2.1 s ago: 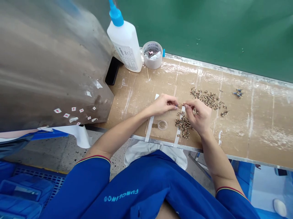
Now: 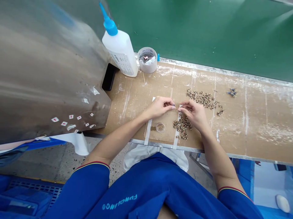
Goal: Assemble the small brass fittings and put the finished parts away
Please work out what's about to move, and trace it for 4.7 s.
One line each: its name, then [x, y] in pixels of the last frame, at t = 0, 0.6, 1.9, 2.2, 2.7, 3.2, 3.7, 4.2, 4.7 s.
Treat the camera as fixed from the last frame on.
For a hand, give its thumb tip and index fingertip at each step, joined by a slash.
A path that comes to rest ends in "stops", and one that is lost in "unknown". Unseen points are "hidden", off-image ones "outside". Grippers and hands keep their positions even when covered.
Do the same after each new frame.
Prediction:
left hand: [175, 107]/[173, 109] [174, 107]/[173, 108] [176, 108]/[173, 112] [174, 108]/[172, 111] [173, 108]/[170, 112] [173, 111]/[169, 114] [174, 108]/[171, 111] [174, 108]/[171, 111] [174, 110]/[170, 114]
right hand: [177, 108]/[178, 107] [178, 107]/[177, 109] [175, 107]/[177, 107] [174, 108]/[178, 109] [173, 109]/[177, 111] [174, 111]/[177, 113] [175, 108]/[177, 110] [174, 108]/[178, 111] [173, 110]/[178, 114]

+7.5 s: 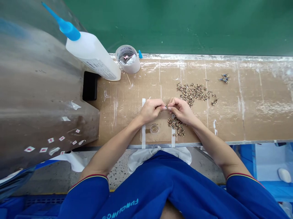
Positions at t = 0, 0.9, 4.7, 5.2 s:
small brass fitting: [167, 106] [166, 105] [230, 88] [229, 89]
small blue-gray tip: [165, 107] [165, 106] [226, 87] [226, 87]
left hand: [164, 107]/[162, 112] [164, 106]/[161, 111] [103, 177]/[106, 166] [148, 91]/[150, 92]
right hand: [164, 107]/[170, 109] [164, 107]/[168, 108] [229, 89]/[228, 89] [229, 90]/[228, 90]

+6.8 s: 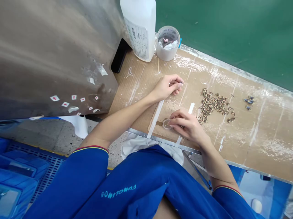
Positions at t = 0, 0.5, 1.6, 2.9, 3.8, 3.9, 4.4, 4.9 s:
thin wooden glue pick: [169, 124] [169, 124] [193, 101] [191, 103] [198, 107] [187, 114] [170, 123] [170, 123]
small blue-gray tip: [182, 85] [184, 89] [186, 102] stops
left hand: [185, 84]/[183, 85] [187, 90]/[183, 90] [186, 105]/[186, 104] stops
right hand: [170, 123]/[168, 126] [172, 123]/[168, 126] [205, 100]/[202, 102] [199, 103]/[194, 104] [203, 106]/[202, 108] [191, 114]/[190, 117] [189, 112]/[183, 109] [201, 106]/[196, 106]

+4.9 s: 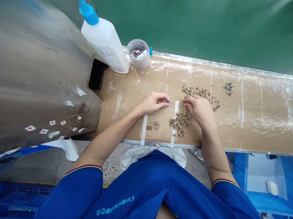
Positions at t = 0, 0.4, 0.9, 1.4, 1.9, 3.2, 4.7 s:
small brass fitting: [184, 102] [182, 102] [176, 98] [171, 99] stops
right hand: [186, 103]/[181, 103] [183, 102]/[181, 105] [176, 100]/[175, 100] [170, 100]/[172, 101] [169, 103]/[171, 104] [170, 100]/[173, 102] [170, 101]/[173, 102]

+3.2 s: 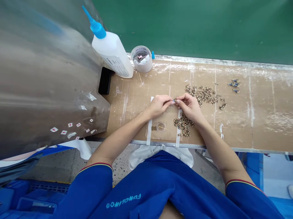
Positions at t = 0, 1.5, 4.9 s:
left hand: [173, 102]/[171, 106] [173, 105]/[172, 106] [62, 212]/[77, 202]

